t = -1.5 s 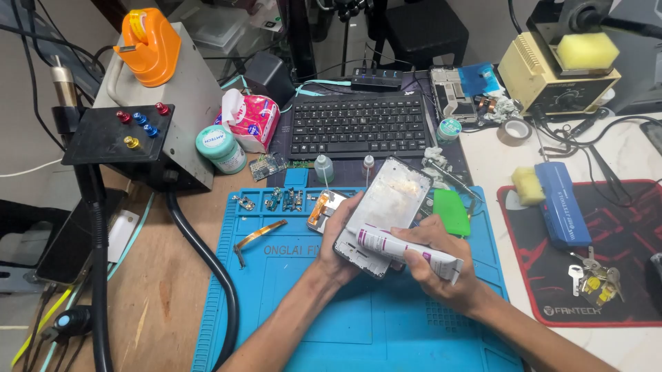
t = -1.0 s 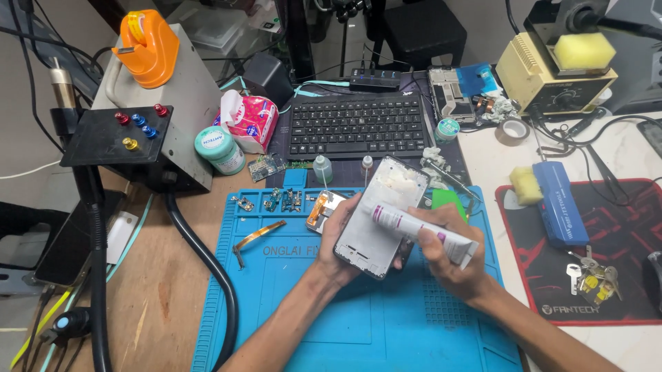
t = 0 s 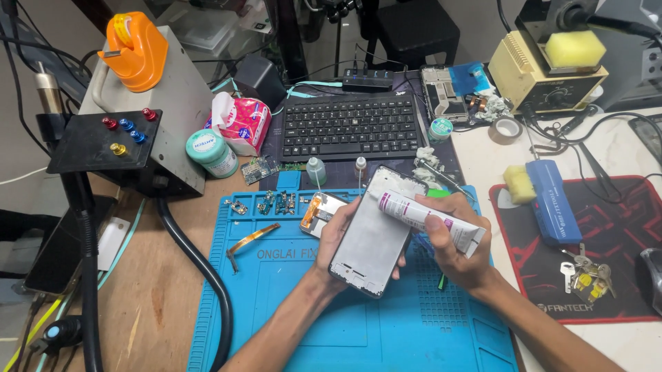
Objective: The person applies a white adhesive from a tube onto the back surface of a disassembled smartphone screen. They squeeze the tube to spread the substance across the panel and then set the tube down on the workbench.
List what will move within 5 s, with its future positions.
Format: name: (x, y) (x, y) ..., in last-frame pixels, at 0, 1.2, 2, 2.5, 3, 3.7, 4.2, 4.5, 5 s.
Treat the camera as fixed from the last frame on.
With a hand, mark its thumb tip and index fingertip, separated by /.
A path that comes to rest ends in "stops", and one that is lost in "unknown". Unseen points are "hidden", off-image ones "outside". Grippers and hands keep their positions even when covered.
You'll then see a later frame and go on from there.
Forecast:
white and purple adhesive tube: (428, 219) (423, 228) (413, 245) (413, 242) (413, 244) (416, 241) (417, 242) (417, 240) (421, 232)
right hand: (433, 217)/(423, 201) (428, 228)/(417, 215) (416, 245)/(405, 230) (416, 240)/(404, 223) (413, 244)/(403, 226) (417, 237)/(407, 220) (417, 239)/(406, 223) (420, 237)/(408, 219) (428, 231)/(417, 216)

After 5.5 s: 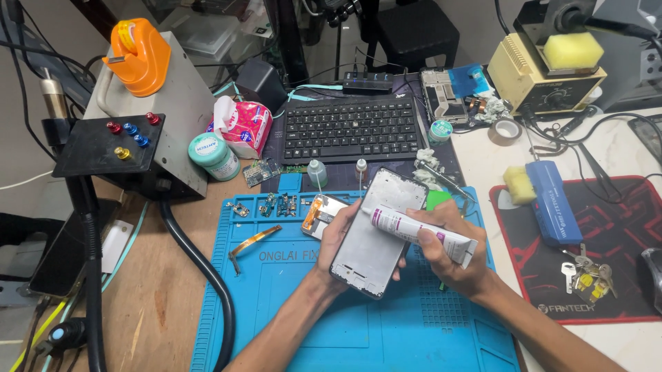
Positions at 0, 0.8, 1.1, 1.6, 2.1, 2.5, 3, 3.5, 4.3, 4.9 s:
silver phone frame: (379, 231) (380, 232) (379, 232) (380, 231) (380, 232) (381, 234) (381, 240) (384, 246) (383, 246) (367, 232)
white and purple adhesive tube: (422, 232) (422, 235) (421, 236) (422, 235) (422, 236) (433, 222) (448, 215) (442, 217) (441, 220) (430, 212)
left hand: (364, 203)/(405, 220) (366, 201)/(409, 220) (363, 202)/(409, 221) (365, 201)/(408, 219) (364, 202)/(407, 222) (369, 202)/(410, 221) (366, 207)/(412, 211) (374, 217)/(417, 217) (374, 213)/(420, 216) (354, 200)/(399, 204)
right hand: (427, 233)/(416, 217) (426, 236)/(415, 220) (424, 237)/(414, 221) (425, 235)/(414, 219) (425, 233)/(414, 217) (437, 218)/(426, 204) (458, 209)/(448, 196) (448, 213)/(440, 198) (446, 213)/(437, 199) (437, 206)/(419, 198)

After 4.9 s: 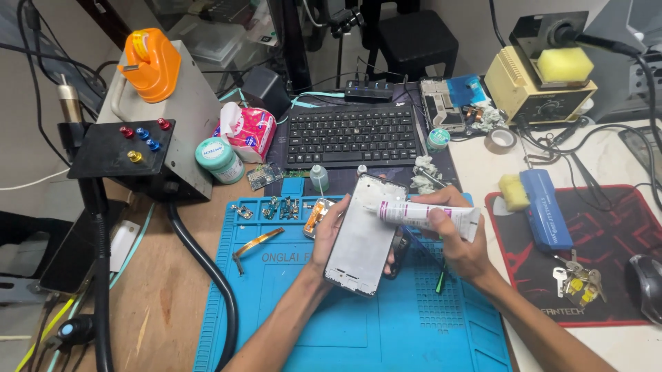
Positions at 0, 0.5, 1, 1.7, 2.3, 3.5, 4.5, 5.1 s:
silver phone frame: (366, 235) (384, 228) (390, 221) (394, 228) stops
white and purple adhesive tube: (426, 216) (476, 174) (466, 169) (448, 231) (460, 212) (459, 211) (459, 213) (453, 220)
left hand: (354, 204)/(397, 208) (375, 184)/(416, 212) (380, 182)/(418, 199) (386, 187)/(428, 210) (391, 187)/(434, 217) (390, 188)/(433, 221) (389, 188)/(432, 213) (388, 188)/(430, 216)
right hand: (433, 210)/(416, 203) (505, 158)/(474, 161) (476, 163)/(458, 153) (446, 233)/(445, 215) (459, 207)/(465, 195) (457, 210)/(462, 195) (456, 210)/(460, 202) (450, 217)/(453, 200)

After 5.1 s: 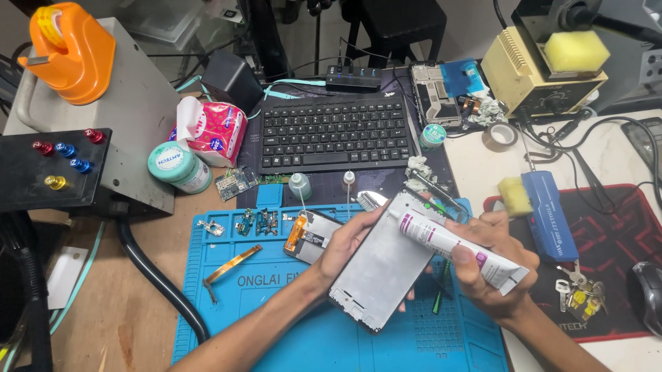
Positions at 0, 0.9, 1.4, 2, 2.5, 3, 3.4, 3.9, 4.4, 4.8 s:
white and purple adhesive tube: (459, 250) (448, 263) (447, 268) (449, 265) (453, 261) (454, 260) (458, 254) (460, 253) stops
right hand: (456, 248)/(458, 225) (443, 260)/(446, 241) (441, 269)/(441, 246) (443, 265)/(446, 245) (447, 256)/(451, 241) (449, 256)/(454, 242) (453, 250)/(456, 235) (457, 250)/(458, 229) (455, 251)/(458, 231) (458, 248)/(463, 229)

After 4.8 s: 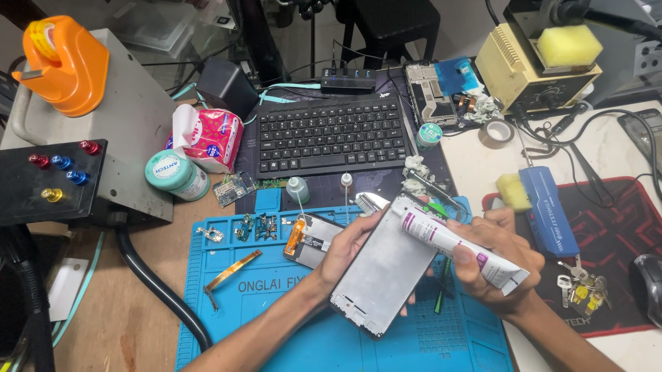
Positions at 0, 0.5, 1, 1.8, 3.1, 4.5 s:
silver phone frame: (389, 266) (389, 265) (389, 265) (389, 266) (389, 261) (412, 222)
white and purple adhesive tube: (460, 248) (459, 252) (455, 258) (461, 248) (491, 230) (430, 240)
left hand: (381, 214)/(430, 234) (382, 213)/(429, 217) (381, 213)/(431, 234) (382, 214)/(429, 224) (369, 205)/(403, 207) (356, 197)/(415, 204)
right hand: (455, 246)/(460, 227) (455, 248)/(456, 230) (453, 256)/(453, 238) (455, 246)/(460, 229) (493, 237)/(493, 208) (428, 250)/(426, 227)

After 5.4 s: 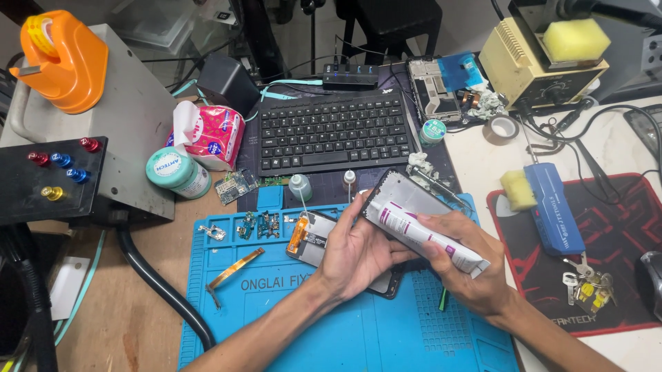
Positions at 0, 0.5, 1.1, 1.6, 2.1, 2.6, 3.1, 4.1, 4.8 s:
left hand: (362, 195)/(422, 201) (363, 195)/(423, 202) (365, 194)/(422, 204) (365, 195)/(423, 203) (364, 195)/(422, 205) (365, 196)/(422, 200) (364, 196)/(422, 200) (364, 203)/(413, 196) (366, 201)/(407, 185)
right hand: (428, 248)/(426, 222) (428, 249)/(426, 225) (425, 253)/(424, 228) (425, 254)/(425, 229) (424, 254)/(423, 231) (424, 256)/(421, 232) (424, 257)/(421, 231) (439, 245)/(440, 219) (426, 255)/(425, 229)

